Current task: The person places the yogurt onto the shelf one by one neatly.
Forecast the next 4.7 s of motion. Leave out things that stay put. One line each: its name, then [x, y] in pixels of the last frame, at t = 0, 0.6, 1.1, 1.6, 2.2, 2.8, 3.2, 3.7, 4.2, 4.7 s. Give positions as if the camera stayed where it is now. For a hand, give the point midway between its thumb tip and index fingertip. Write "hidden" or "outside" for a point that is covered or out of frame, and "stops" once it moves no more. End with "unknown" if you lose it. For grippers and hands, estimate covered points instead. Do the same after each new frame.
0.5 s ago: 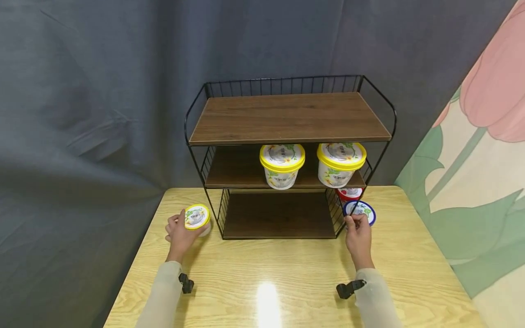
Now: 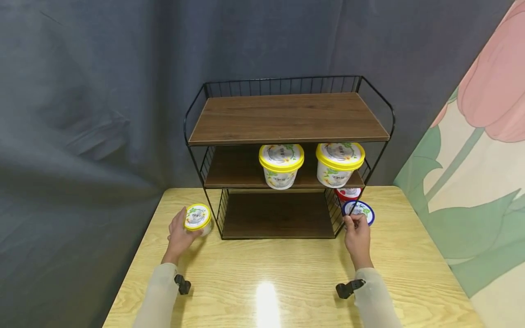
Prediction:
yellow-lidded yogurt tub: [199, 220] [198, 220] [199, 219] [198, 218] [199, 218] [196, 216] [197, 215] [196, 217] [192, 220] [180, 208]
left hand: [199, 218] [201, 217] [199, 218] [198, 218] [201, 217] [196, 217] [198, 215] [198, 217] [193, 218] [179, 208]

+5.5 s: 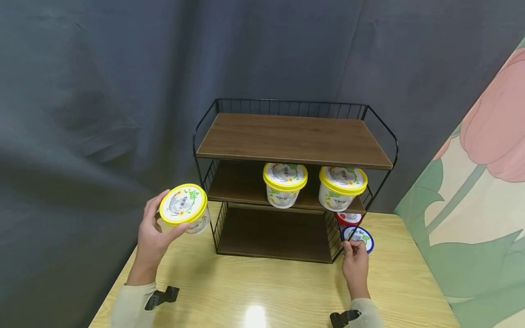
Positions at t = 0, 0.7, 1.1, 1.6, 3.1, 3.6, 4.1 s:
yellow-lidded yogurt tub: [185, 209] [203, 199] [218, 193] [227, 187] [237, 180] stops
left hand: [184, 207] [200, 199] [216, 192] [225, 186] [232, 172] stops

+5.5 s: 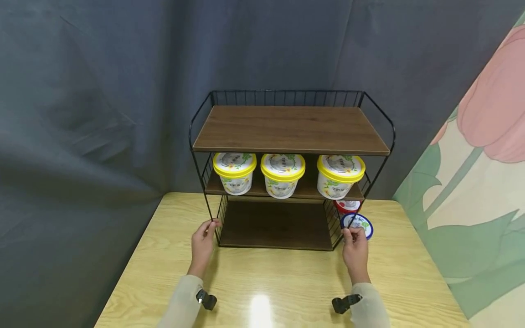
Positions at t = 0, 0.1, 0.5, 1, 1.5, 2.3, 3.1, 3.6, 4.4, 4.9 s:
blue-lidded yogurt tub: [357, 229] [357, 229] [357, 229] [357, 229] [356, 230] [357, 231] [359, 235] [360, 239] [358, 252] [349, 258]
right hand: [353, 231] [352, 231] [352, 230] [367, 230] [369, 232] [366, 233] [369, 238] [371, 241] [370, 256] [360, 261]

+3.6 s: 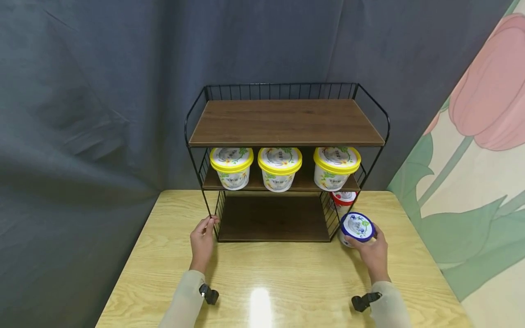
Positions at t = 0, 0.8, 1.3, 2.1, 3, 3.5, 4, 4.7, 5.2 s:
blue-lidded yogurt tub: [356, 230] [354, 243] [346, 248] [325, 245] [314, 233] [312, 229] [300, 225] [277, 223] [264, 223]
right hand: [367, 231] [366, 246] [357, 251] [335, 245] [324, 232] [322, 228] [309, 224] [286, 222] [274, 221]

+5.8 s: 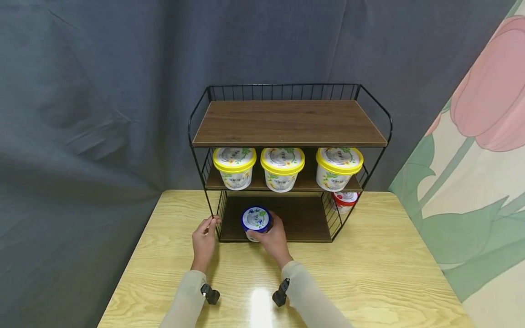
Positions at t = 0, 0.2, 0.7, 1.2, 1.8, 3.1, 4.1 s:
right hand: [266, 222] [261, 225] [259, 225] [265, 223] [311, 233] [356, 216] [356, 197]

